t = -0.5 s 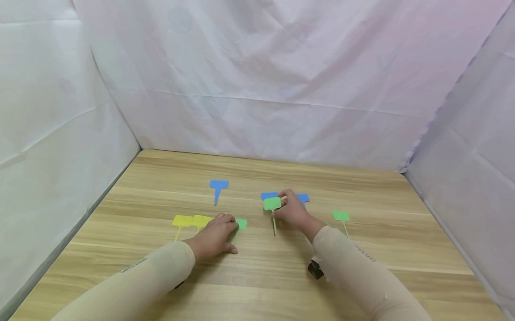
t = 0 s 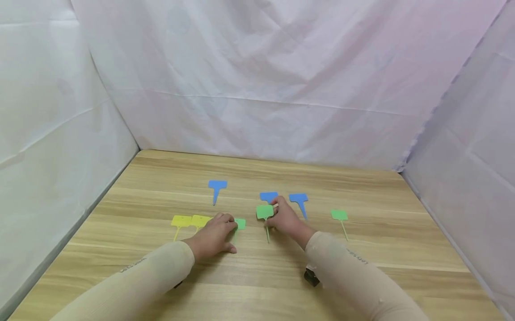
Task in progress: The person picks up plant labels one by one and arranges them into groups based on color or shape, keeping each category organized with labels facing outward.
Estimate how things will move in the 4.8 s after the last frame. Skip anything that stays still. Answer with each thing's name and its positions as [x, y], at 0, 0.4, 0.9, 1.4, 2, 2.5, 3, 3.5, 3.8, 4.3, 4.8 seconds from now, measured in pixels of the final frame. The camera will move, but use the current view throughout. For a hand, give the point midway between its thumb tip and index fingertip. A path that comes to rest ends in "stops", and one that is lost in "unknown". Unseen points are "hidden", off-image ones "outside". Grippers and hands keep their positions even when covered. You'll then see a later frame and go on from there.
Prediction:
green plant label: [265, 212] [262, 216] [257, 219] [254, 222] stops
right hand: [267, 216] [263, 220] [259, 223] [257, 226] stops

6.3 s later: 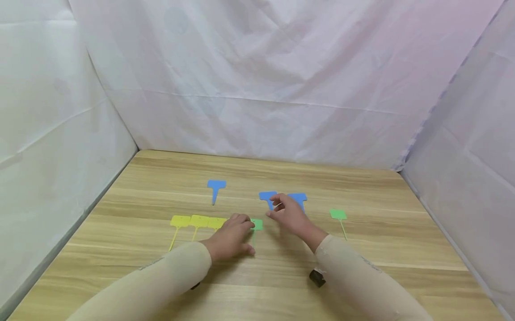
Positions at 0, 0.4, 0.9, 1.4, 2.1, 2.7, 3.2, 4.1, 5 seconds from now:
right hand: [268, 208] [288, 200] [308, 194] [330, 194] [342, 213] [344, 220] stops

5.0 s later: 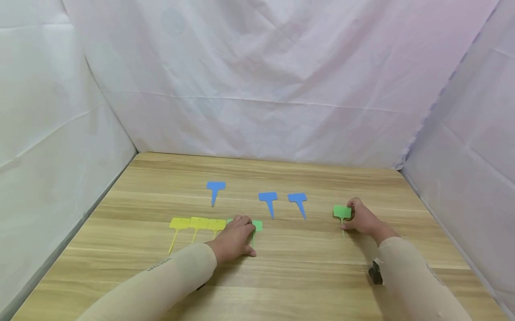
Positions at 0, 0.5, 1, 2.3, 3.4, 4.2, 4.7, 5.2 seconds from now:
green plant label: [342, 212] [342, 213] [343, 213] [319, 209] [296, 215] [279, 218] [274, 220] [272, 222]
right hand: [345, 219] [346, 219] [347, 217] [322, 214] [298, 219] [282, 223] [275, 224] [273, 227]

